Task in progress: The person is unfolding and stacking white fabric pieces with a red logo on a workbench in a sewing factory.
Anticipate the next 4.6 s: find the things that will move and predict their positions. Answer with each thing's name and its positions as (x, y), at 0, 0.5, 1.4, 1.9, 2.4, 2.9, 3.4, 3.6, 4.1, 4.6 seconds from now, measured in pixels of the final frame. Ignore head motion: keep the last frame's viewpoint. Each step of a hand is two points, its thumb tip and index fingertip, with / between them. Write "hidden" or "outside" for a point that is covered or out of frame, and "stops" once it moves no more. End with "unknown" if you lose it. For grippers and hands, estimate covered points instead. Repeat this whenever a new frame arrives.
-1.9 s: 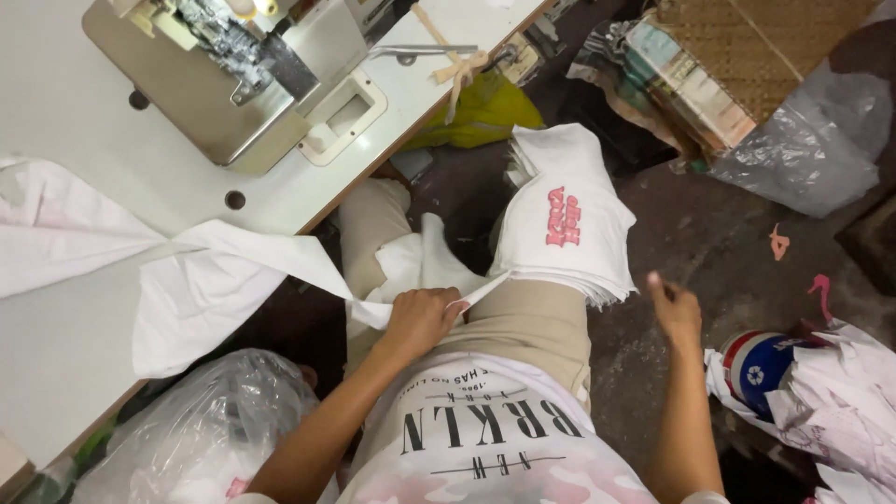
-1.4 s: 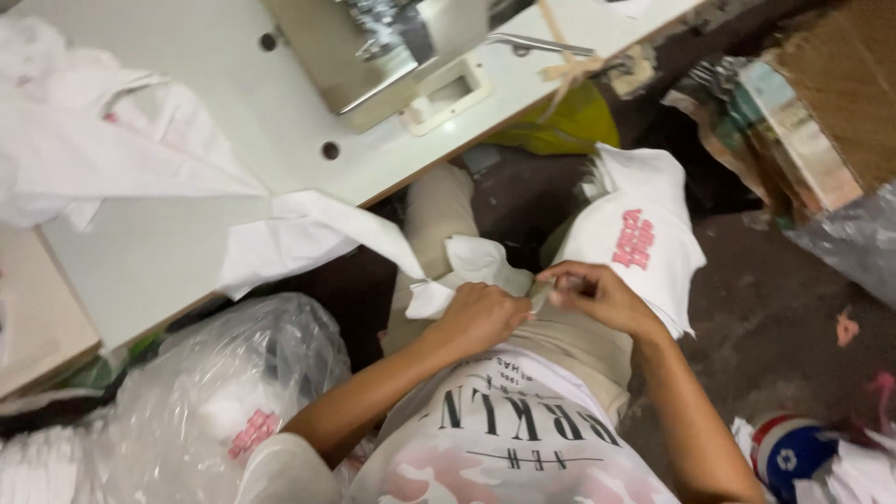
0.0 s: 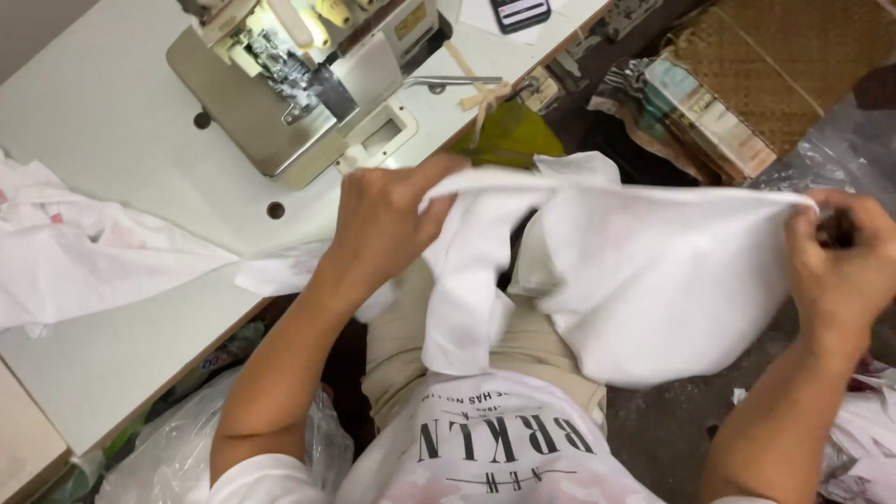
black thread snips: (836, 228) (747, 292) (550, 339) (893, 239) (686, 315) (549, 285) (707, 355) (804, 226) (759, 294) (560, 289)
white cloth with red logo: (672, 280) (631, 189) (578, 240) (578, 240) hidden hidden hidden hidden hidden hidden
white cloth with red logo: (469, 266) (430, 218) (478, 308) (704, 217) (592, 225) (589, 204) (589, 204) (589, 204) (589, 204) hidden
white cloth with red logo: hidden hidden (354, 256) (457, 265) (436, 263) (430, 283) (551, 354) (620, 285) (653, 201) (588, 230)
white cloth with red logo: hidden hidden hidden hidden (319, 267) (319, 267) (370, 318) (410, 286) (486, 228) (453, 291)
left hand: (439, 198)/(461, 176) (465, 263)/(478, 251) (486, 351)/(494, 348) (408, 205)/(410, 203) (450, 320)/(452, 321) (475, 329)/(480, 332) (364, 341)/(370, 334) (372, 255)/(369, 255) (476, 269)/(469, 275) (488, 324)/(494, 326)
right hand: (817, 223)/(821, 216) (732, 268)/(734, 262) (529, 366)/(528, 360) (830, 200)/(847, 203) (661, 301)/(668, 302) (538, 289)/(530, 281) (679, 394)/(668, 388) (757, 227)/(768, 238) (727, 267)/(729, 271) (553, 286)/(551, 274)

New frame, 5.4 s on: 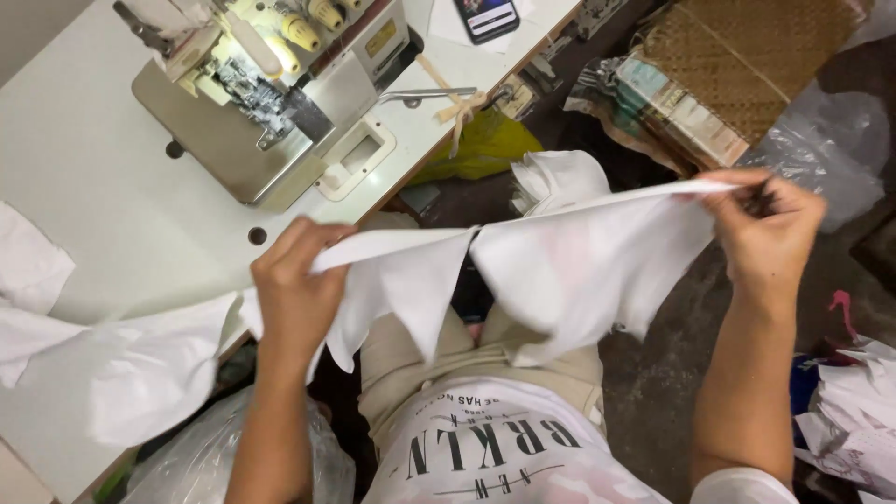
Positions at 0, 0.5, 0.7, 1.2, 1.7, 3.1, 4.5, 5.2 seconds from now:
black thread snips: (757, 200) (727, 286) (668, 315) (541, 292) hidden (536, 314) hidden (531, 346)
white cloth with red logo: (595, 273) (641, 177) (578, 236) (572, 235) (572, 235) hidden hidden hidden
white cloth with red logo: (399, 287) (460, 239) (446, 287) (450, 305) (635, 358) (570, 233) hidden hidden
white cloth with red logo: hidden (301, 291) (301, 291) (301, 291) (384, 341) (434, 299) (570, 236) (554, 218)
white cloth with red logo: hidden hidden hidden hidden hidden (267, 320) (431, 280) (473, 332)
left hand: (343, 248)/(358, 234) (458, 288)/(462, 280) (468, 325)/(469, 322) (482, 339)/(489, 340) (342, 327)/(356, 309) (481, 354)/(484, 357) (469, 322)/(465, 324) (498, 366)/(496, 361)
right hand: (706, 199)/(719, 190) (690, 268)/(701, 259) (649, 299)/(657, 299) (517, 299)/(509, 289) (742, 346)/(738, 347) (509, 334)/(495, 316) (649, 298)/(657, 300) (523, 383)/(498, 355)

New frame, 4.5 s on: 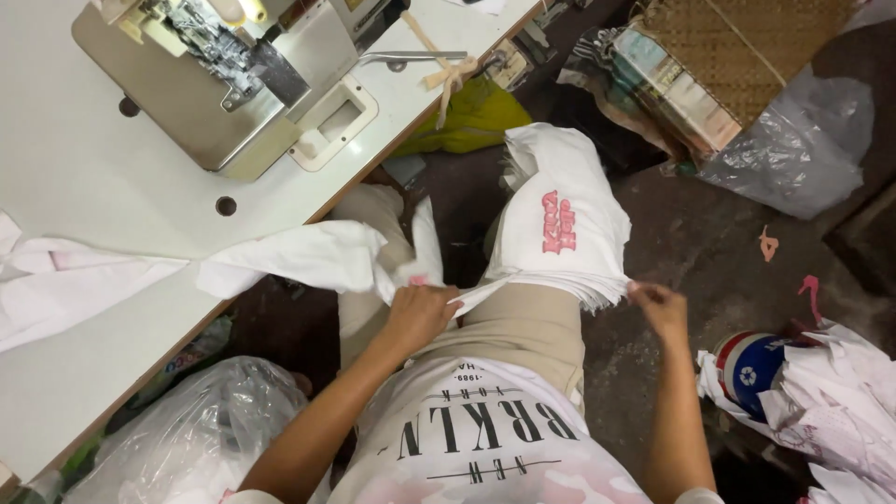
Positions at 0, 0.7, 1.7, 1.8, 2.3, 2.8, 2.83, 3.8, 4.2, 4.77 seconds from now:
black thread snips: hidden (519, 330) (874, 302) (877, 289) (893, 225) (728, 239) (735, 223) (668, 289) (531, 283) (781, 261)
white cloth with red logo: (417, 259) (461, 315) (671, 230) (698, 247) (725, 140) (608, 205) (601, 187) (562, 216) stops
white cloth with red logo: (294, 259) (294, 259) (423, 271) (427, 316) (439, 130) (470, 271) (470, 267) (412, 266) (445, 297) (615, 308)
white cloth with red logo: hidden hidden (193, 276) (193, 276) (193, 276) (193, 276) (193, 276) (193, 276) (193, 276) (404, 306)
left hand: (456, 303)/(452, 304) (486, 350)/(484, 345) (405, 310)/(418, 296) (388, 297)/(396, 292) (438, 180)/(435, 177) (459, 236)/(459, 240) (461, 210)/(463, 212) (457, 317)/(449, 324) (472, 332)/(464, 344) (325, 246)/(335, 245)
right hand: (637, 281)/(645, 283) (510, 367)/(486, 338) (809, 269)/(824, 245) (847, 254)/(858, 229) (844, 179)/(856, 162) (693, 215)/(699, 206) (701, 196)/(706, 189) (646, 274)/(650, 276) (505, 290)/(494, 279) (711, 281)/(741, 256)

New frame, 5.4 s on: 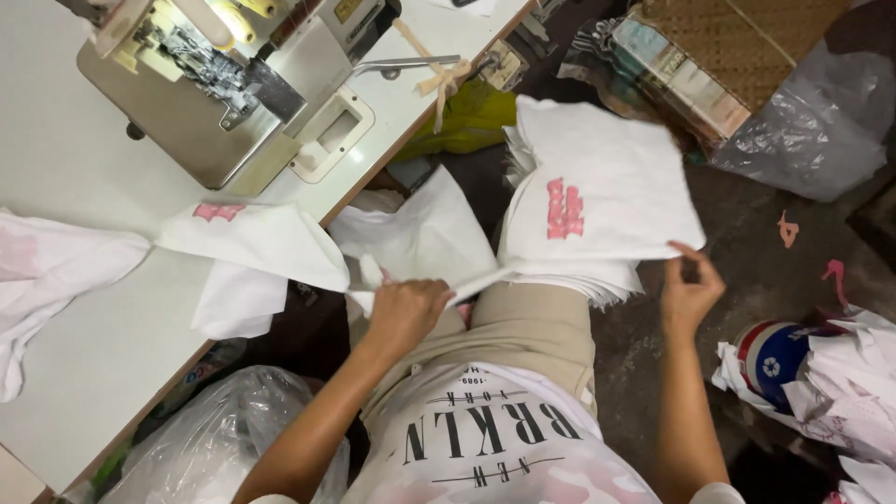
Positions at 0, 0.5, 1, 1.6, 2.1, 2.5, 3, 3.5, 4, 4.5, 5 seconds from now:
black thread snips: (690, 270) (535, 277) (616, 341) (844, 228) (646, 250) (534, 262) (769, 302) (790, 238) (606, 265) (499, 310) (578, 289)
white cloth with red logo: (602, 189) (550, 237) (550, 237) (550, 237) hidden hidden hidden hidden hidden hidden hidden
white cloth with red logo: (420, 245) (399, 278) (498, 343) (652, 142) (565, 208) (565, 208) (565, 208) (565, 208) hidden hidden hidden
white cloth with red logo: (252, 252) (252, 252) (270, 309) (430, 194) (410, 275) (435, 299) (599, 346) (634, 146) (556, 206) stops
white cloth with red logo: hidden hidden hidden hidden (299, 282) (299, 282) (378, 321) (423, 207) (432, 286) (417, 295) (477, 301)
white cloth with red logo: hidden hidden hidden hidden hidden hidden hidden (239, 259) (239, 259) (239, 259) (265, 332)
left hand: (451, 292)/(438, 299) (466, 320)/(456, 329) (362, 343)/(371, 326) (408, 219)/(400, 213) (445, 323)/(445, 320) (459, 342)/(457, 352) (301, 307)/(315, 290) (438, 253)/(443, 245) (467, 321)/(465, 319) (463, 331)/(460, 333) (227, 356)/(210, 300)
right hand: (673, 255)/(670, 244) (529, 278)/(527, 265) (581, 380)/(583, 383) (787, 187)/(798, 175) (640, 260)/(644, 259) (510, 280)/(502, 264) (725, 304)/(724, 310) (745, 210)/(773, 214) (583, 261)/(588, 250) (489, 339)/(486, 340) (548, 322)/(552, 324)

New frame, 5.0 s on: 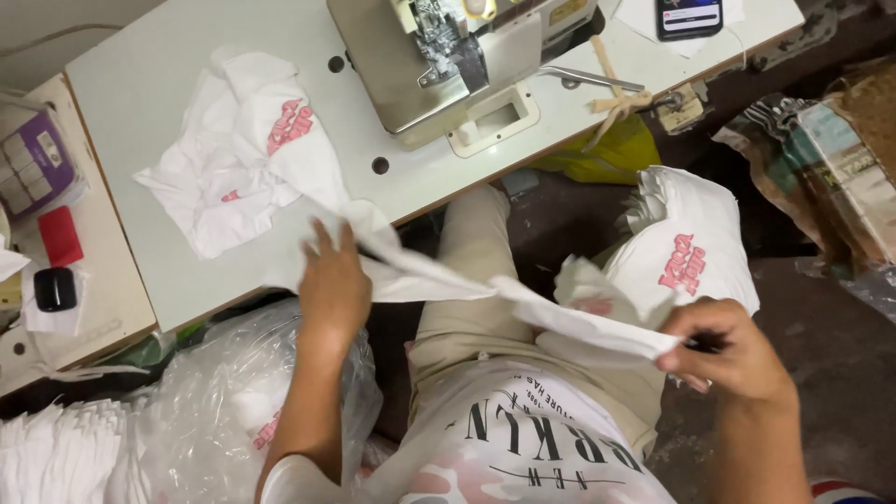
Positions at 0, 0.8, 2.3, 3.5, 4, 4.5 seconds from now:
black thread snips: (704, 343) hidden (673, 370) (761, 381) (626, 319) (595, 345)
white cloth with red logo: (588, 315) (778, 327) (678, 264) hidden hidden hidden
white cloth with red logo: (385, 266) (546, 293) (539, 348) (680, 264) stops
white cloth with red logo: hidden hidden (384, 211) (518, 280) (523, 294) (533, 312)
left hand: (338, 275)/(341, 222) (556, 215)/(557, 219) (474, 313)/(489, 294) (538, 328)/(530, 332) (556, 348)/(545, 354) (384, 275)/(398, 281)
right hand: (658, 363)/(660, 366) outside (633, 398)/(639, 398) (747, 361)/(757, 366) (594, 334)/(580, 301) (565, 362)/(578, 364)

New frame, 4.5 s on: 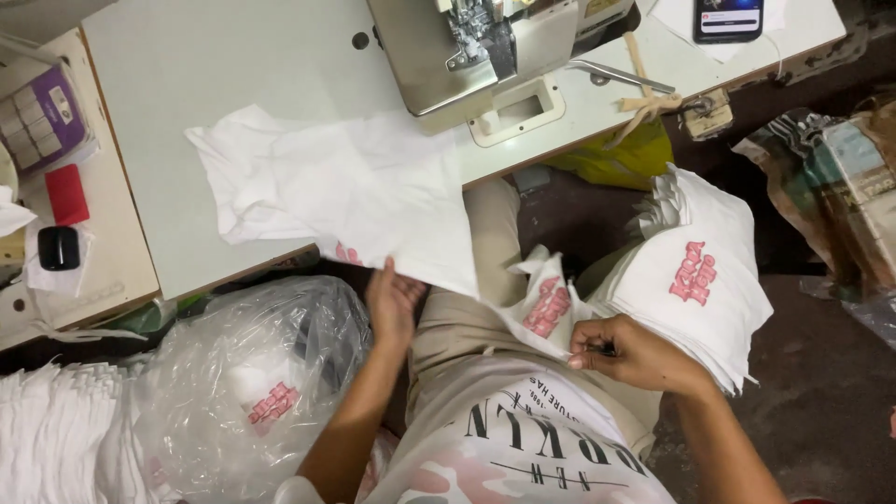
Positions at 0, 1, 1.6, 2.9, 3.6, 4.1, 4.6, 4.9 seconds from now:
black thread snips: (602, 346) outside (801, 389) outside (775, 399) (639, 321) (756, 437) outside
white cloth with red logo: (543, 308) (810, 333) (726, 263) (760, 208) hidden hidden hidden hidden
white cloth with red logo: (392, 203) (572, 270) (555, 236) (764, 356) (704, 275) stops
white cloth with red logo: hidden hidden (439, 211) (556, 269) (525, 275) (529, 290) (618, 355) (765, 344)
white cloth with red logo: hidden hidden (390, 183) (390, 183) (390, 183) (390, 183) (498, 246) (605, 268)
left hand: (392, 259)/(405, 266) (609, 155)/(600, 154) (550, 294)/(546, 293) (548, 207)/(546, 199) (548, 323)/(549, 322) (571, 358)/(571, 361) (466, 256)/(473, 255) (565, 166)/(563, 164)
right hand: (571, 361)/(583, 364) outside (774, 362)/(781, 364) outside (759, 375)/(766, 381) (619, 332)/(609, 308) (708, 455)/(708, 451) outside

